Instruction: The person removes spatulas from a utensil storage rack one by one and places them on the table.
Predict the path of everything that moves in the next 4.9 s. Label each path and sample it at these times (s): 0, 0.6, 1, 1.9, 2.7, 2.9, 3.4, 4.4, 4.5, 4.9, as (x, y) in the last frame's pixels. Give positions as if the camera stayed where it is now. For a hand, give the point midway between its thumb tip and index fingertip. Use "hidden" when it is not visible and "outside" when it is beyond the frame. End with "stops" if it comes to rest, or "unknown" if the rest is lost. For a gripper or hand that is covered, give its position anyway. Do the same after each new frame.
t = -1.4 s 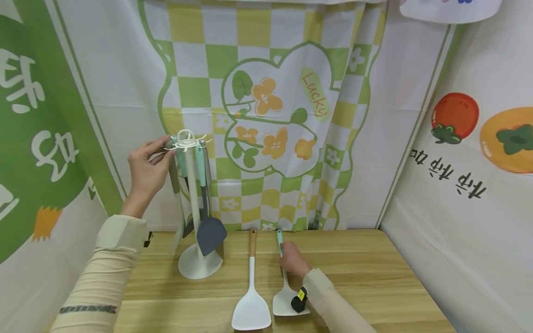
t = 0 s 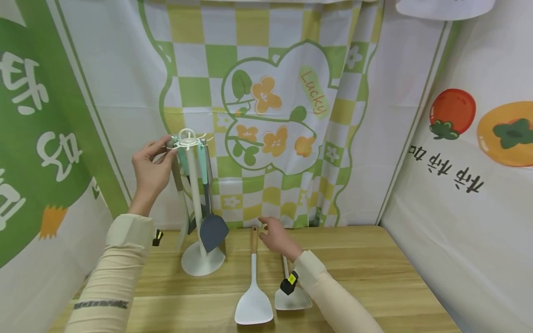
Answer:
stainless steel spatula: (212, 195) (212, 195) (212, 195) (212, 195) (211, 201) (212, 202) (213, 203) (220, 202) (221, 203) (227, 206)
right hand: (251, 224) (237, 210) (226, 192) (211, 178) (205, 172) (203, 171) (204, 168) (212, 164) (213, 165) (219, 169)

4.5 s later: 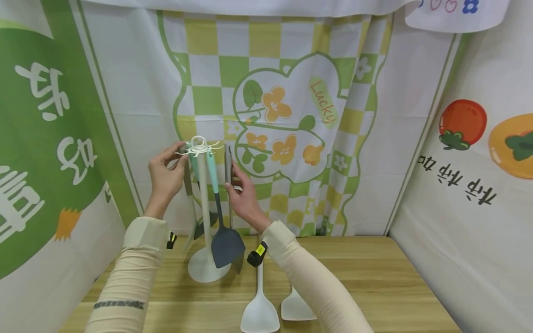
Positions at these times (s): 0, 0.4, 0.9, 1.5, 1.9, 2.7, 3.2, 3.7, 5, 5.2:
stainless steel spatula: (231, 208) (236, 211) (242, 216) (245, 217) (246, 216) (251, 216) (256, 214) (262, 214) (275, 209) (276, 210)
right hand: (223, 171) (228, 175) (235, 176) (239, 177) (242, 177) (251, 178) (259, 177) (266, 176) (281, 173) (282, 172)

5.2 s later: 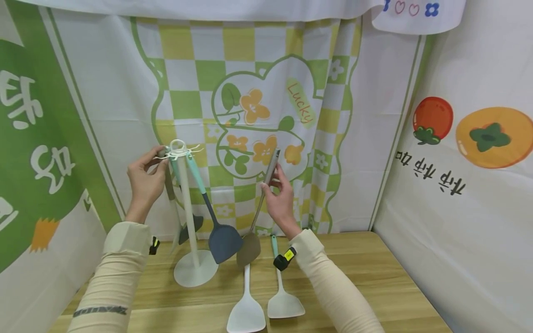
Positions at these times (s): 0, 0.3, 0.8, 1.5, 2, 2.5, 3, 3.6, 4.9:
stainless steel spatula: (259, 210) (263, 208) (269, 206) (279, 207) (286, 208) (295, 209) (301, 213) (304, 220) (312, 241)
right hand: (263, 173) (267, 172) (273, 170) (283, 170) (287, 171) (293, 172) (295, 173) (296, 177) (298, 193)

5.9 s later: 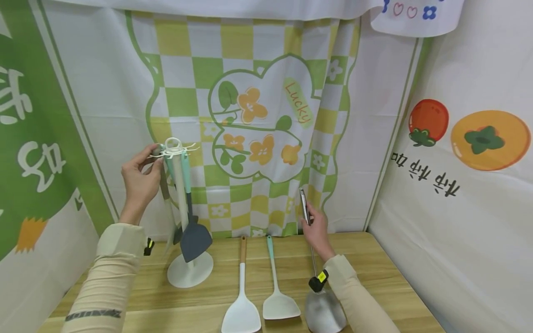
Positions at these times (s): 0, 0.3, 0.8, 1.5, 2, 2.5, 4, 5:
stainless steel spatula: (313, 259) (313, 264) (311, 267) (311, 271) (312, 273) (311, 274) (310, 274) (305, 276)
right hand: (296, 209) (295, 215) (294, 222) (293, 230) (295, 241) (296, 245) (296, 248) (287, 239)

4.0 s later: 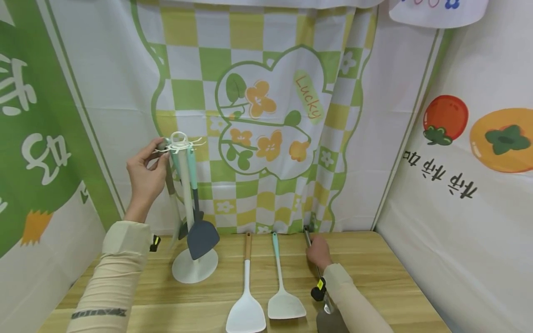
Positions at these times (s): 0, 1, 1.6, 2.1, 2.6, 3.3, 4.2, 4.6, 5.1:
stainless steel spatula: (321, 280) (318, 284) (303, 267) stops
dark spatula with mint handle: (196, 203) (196, 203) (196, 203) (196, 203) (196, 203) (198, 199) (199, 204) (207, 204) (219, 209)
left hand: (162, 147) (160, 151) (152, 152) (154, 147) (159, 146) stops
right hand: (302, 247) (293, 237) (265, 221) (234, 209) (218, 187) (192, 175) (197, 168) (204, 167) (217, 173)

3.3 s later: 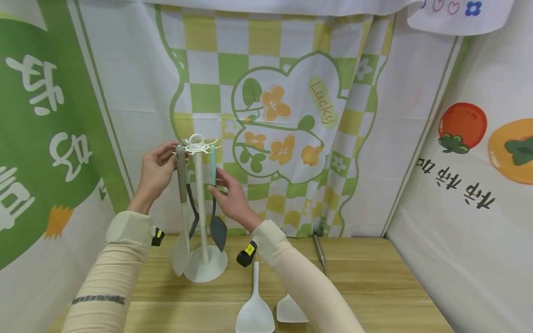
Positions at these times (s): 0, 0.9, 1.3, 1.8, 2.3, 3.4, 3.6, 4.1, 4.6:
dark spatula with mint handle: (214, 201) (217, 205) (224, 205) (235, 210) (247, 215) (269, 223) (272, 226) (279, 228) (281, 231)
right hand: (207, 176) (212, 169) (218, 169) (230, 175) (242, 180) (264, 186) (268, 188) (275, 191) (276, 192)

